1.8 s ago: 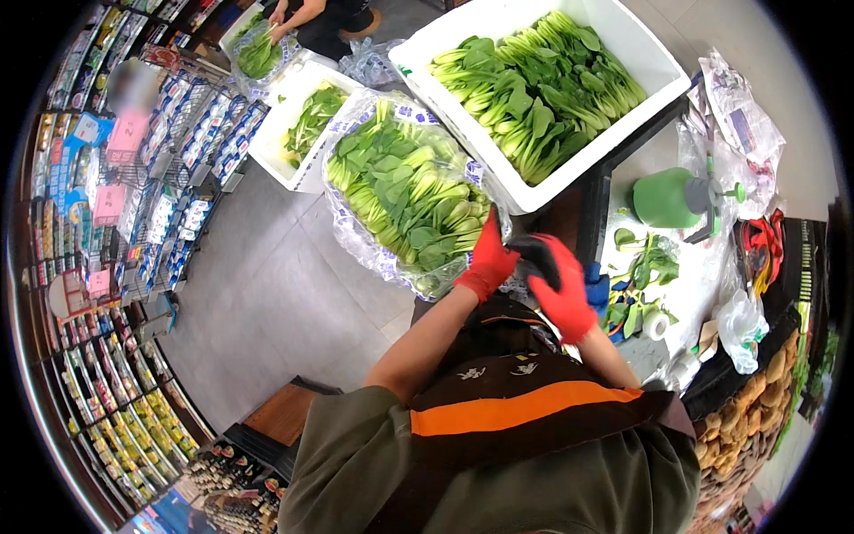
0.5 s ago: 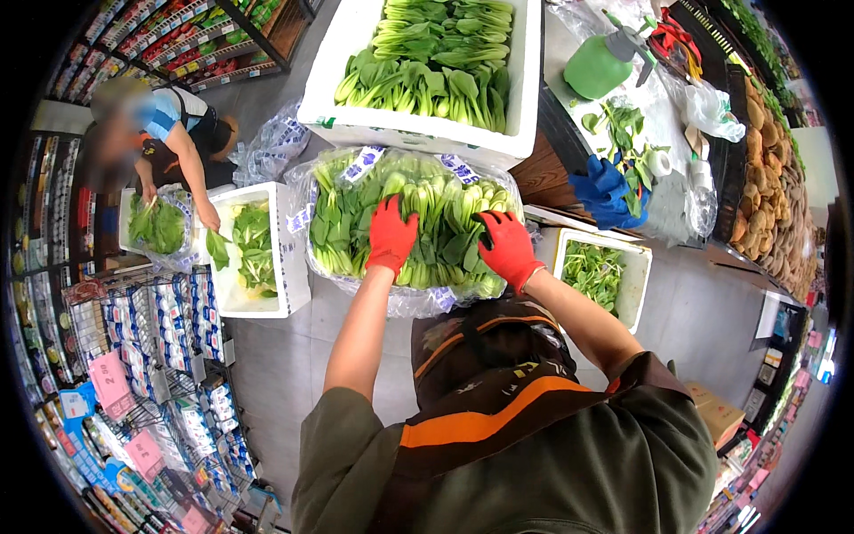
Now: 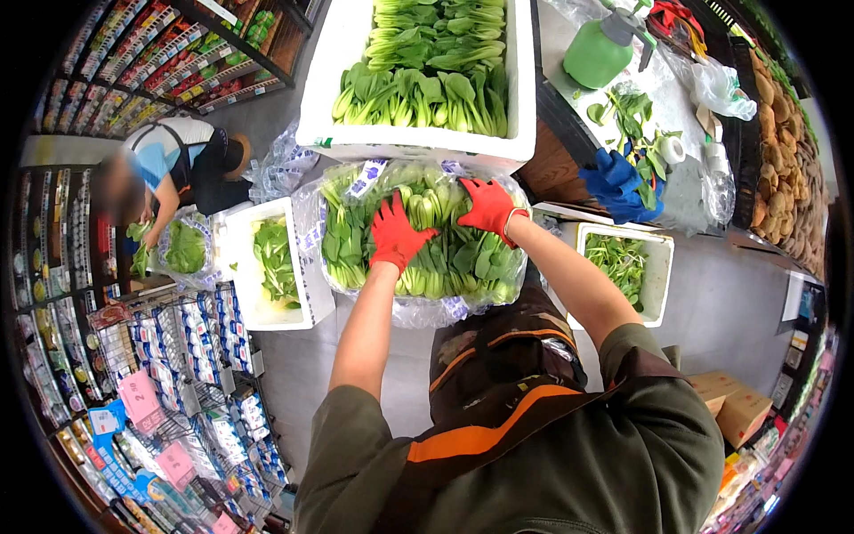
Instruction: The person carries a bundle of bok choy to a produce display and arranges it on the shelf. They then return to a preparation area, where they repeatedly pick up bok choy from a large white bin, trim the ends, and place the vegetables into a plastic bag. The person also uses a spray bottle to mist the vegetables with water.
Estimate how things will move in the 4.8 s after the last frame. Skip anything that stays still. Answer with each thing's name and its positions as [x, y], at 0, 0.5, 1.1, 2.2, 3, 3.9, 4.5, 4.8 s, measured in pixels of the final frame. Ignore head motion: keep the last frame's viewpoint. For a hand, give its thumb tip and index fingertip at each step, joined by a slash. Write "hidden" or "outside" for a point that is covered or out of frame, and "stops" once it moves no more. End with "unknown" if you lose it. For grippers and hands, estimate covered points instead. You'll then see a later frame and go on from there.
large bundle of bok choy: [434, 214] [430, 211] [424, 215] [438, 221] [439, 226] [433, 243] [401, 275] [396, 277]
left hand: [433, 232]/[394, 194] [430, 230]/[385, 195] [430, 229]/[382, 203] [434, 245]/[406, 220] [436, 248]/[411, 206] [435, 268]/[413, 225] [359, 299]/[362, 306] [364, 299]/[367, 305]
right hand: [459, 222]/[463, 180] [452, 224]/[463, 182] [444, 232]/[465, 187] [445, 244]/[465, 200] [449, 254]/[464, 208] [442, 276]/[457, 226] [427, 314]/[406, 249] [441, 308]/[414, 248]

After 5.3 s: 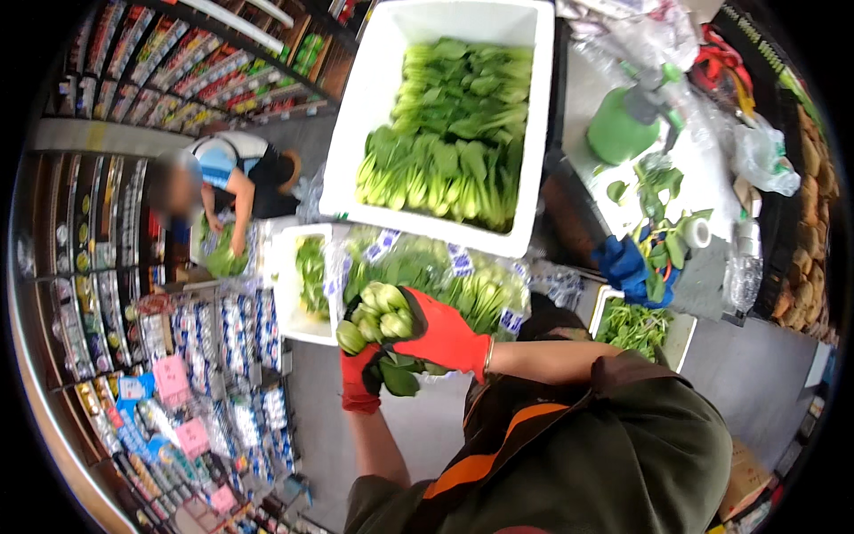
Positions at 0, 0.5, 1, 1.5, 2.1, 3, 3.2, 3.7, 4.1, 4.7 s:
large bundle of bok choy: [380, 326] [520, 26] outside [488, 39] [494, 31] stops
small bok choy head: hidden hidden hidden hidden hidden [501, 109] [506, 108] [487, 103] [514, 70] [513, 72]
left hand: [379, 337]/[362, 306] [435, 147]/[429, 120] [474, 95]/[488, 72] [501, 109]/[522, 94] [513, 76]/[528, 56] [497, 110]/[495, 97] [500, 118]/[502, 101] [477, 109]/[481, 94] [505, 75]/[514, 62] [500, 90]/[498, 65]
right hand: [393, 346]/[398, 286] [459, 124]/[452, 118] [481, 104]/[475, 102] [482, 120]/[485, 118] [486, 130]/[489, 131] [484, 136]/[480, 134] [486, 149]/[489, 147] [486, 165]/[488, 148] [489, 168]/[494, 156] [488, 149]/[494, 142]

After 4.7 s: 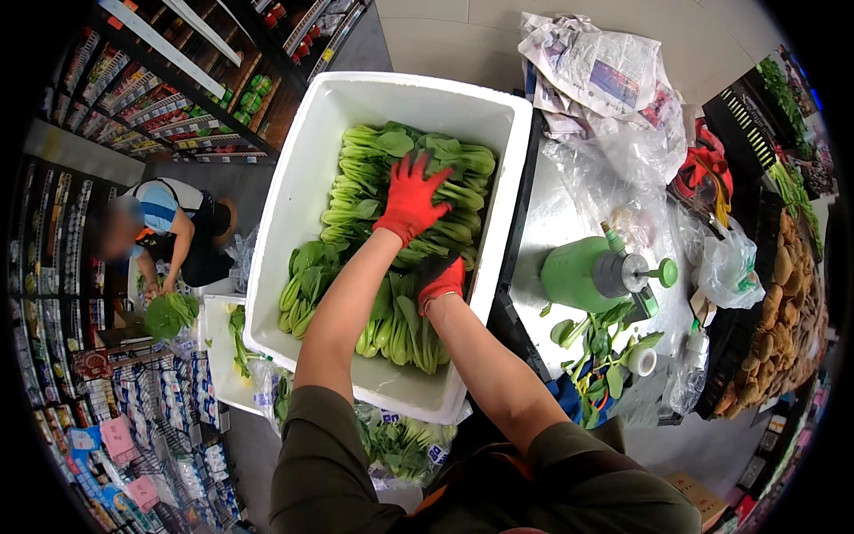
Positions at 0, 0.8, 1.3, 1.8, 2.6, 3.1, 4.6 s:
left hand: [446, 204]/[447, 171] [442, 160]/[447, 141] [410, 238]/[395, 219] [401, 239]/[392, 224] [410, 248]/[410, 232] [424, 227]/[430, 217] [469, 264]/[477, 249]
right hand: [425, 264]/[433, 253] [451, 247]/[438, 240] [431, 258]/[419, 245] [450, 241]/[435, 228] [600, 381]/[610, 347] [638, 395]/[652, 380] [641, 384]/[664, 365]

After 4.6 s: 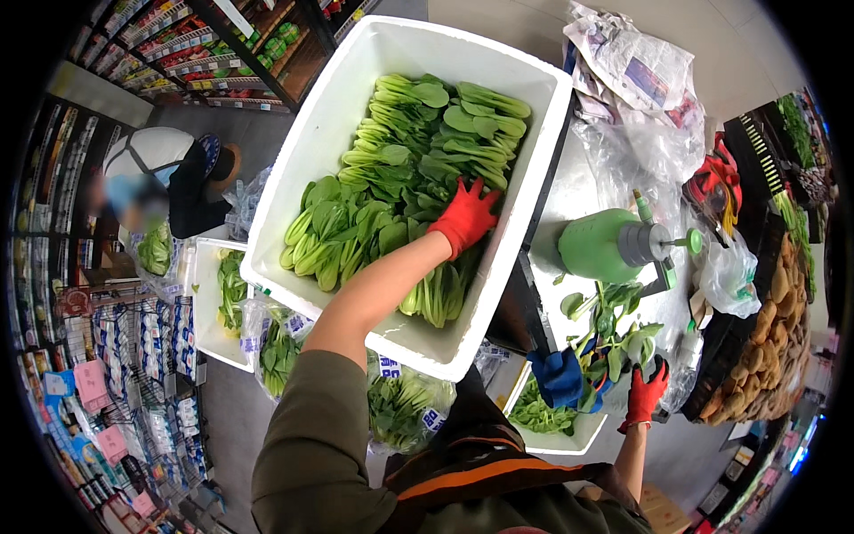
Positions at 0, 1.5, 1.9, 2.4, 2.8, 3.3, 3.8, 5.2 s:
loose-leafed bok choy head: hidden hidden hidden hidden hidden [449, 180] [433, 193] [435, 198]
left hand: [486, 225]/[496, 211] [326, 423]/[330, 417] [340, 438]/[341, 427] [356, 435]/[352, 420] [382, 384]/[378, 360] [473, 200]/[461, 194] [433, 212]/[434, 202] [446, 212]/[449, 212]
right hand: [637, 373]/[661, 357] [454, 308]/[437, 267] [435, 297]/[441, 270] [479, 203]/[480, 179] [489, 188]/[487, 173] [468, 184]/[477, 167] [450, 178]/[456, 124] [626, 391]/[634, 379]

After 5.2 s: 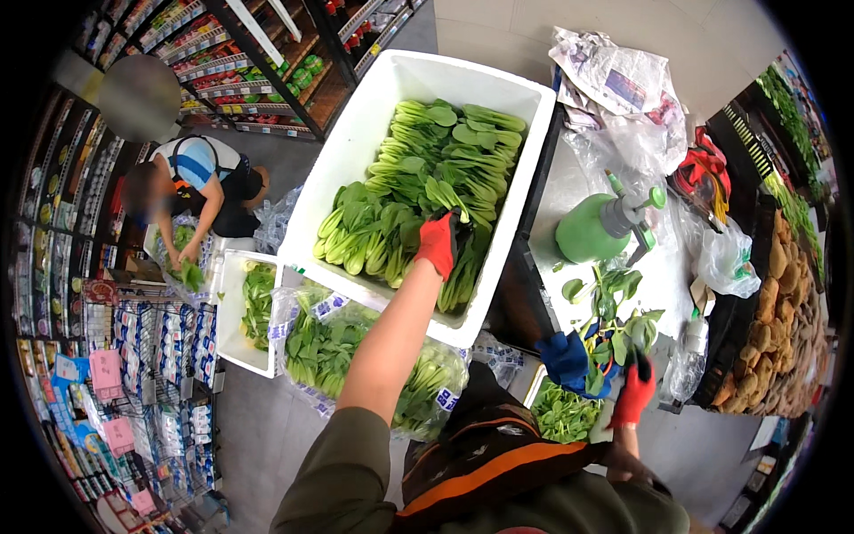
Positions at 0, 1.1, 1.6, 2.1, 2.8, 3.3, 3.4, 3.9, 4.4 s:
loose-leafed bok choy head: [447, 198] [465, 196] [468, 181] hidden hidden hidden hidden hidden hidden
bok choy leaf: hidden [437, 195] [399, 265] [365, 360] [595, 418] hidden hidden hidden hidden
left hand: [456, 209]/[460, 209] [460, 213]/[458, 204] [417, 262]/[407, 249] [399, 368]/[394, 351] [506, 454]/[510, 434] [383, 403]/[379, 391] [385, 400]/[382, 388] [400, 433]/[391, 413] [398, 433]/[390, 415]
right hand: [631, 370]/[638, 358] [496, 240]/[504, 207] [459, 171]/[459, 180] [483, 193]/[489, 184] [582, 435]/[586, 422] [565, 451]/[581, 443] [510, 438]/[520, 420] [455, 379]/[433, 354] [460, 382]/[439, 360]

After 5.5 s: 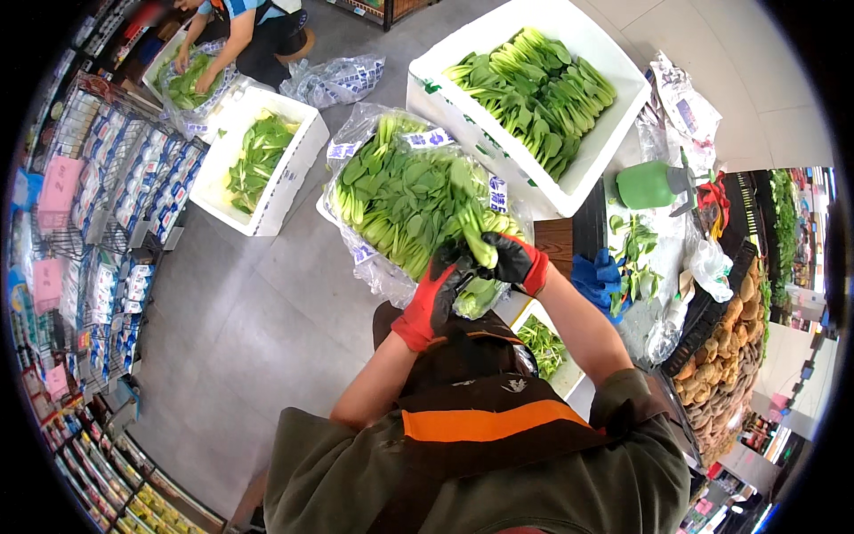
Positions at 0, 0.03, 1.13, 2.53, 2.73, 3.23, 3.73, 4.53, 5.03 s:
handful of bok choy: [472, 230] [470, 231] [374, 267] [415, 273] [411, 265] [441, 264] [449, 262] [472, 244] [461, 250]
slender bok choy head: hidden hidden [484, 228] [455, 268] [451, 272] [467, 252] [484, 259] [487, 242] [478, 250]
left hand: [461, 268]/[464, 246] [458, 264]/[464, 244] [385, 262]/[397, 247] [443, 282]/[455, 271] [436, 274]/[449, 264] [454, 269]/[471, 259] [461, 256]/[485, 252] [480, 251]/[495, 239] [459, 234]/[477, 235]
right hand: [486, 235]/[466, 237] [480, 238]/[462, 239] [492, 234]/[494, 206] [496, 276]/[471, 277] [487, 294]/[479, 291] [478, 292]/[487, 245] [506, 272]/[504, 241] [531, 313]/[519, 304] [523, 284]/[510, 274]

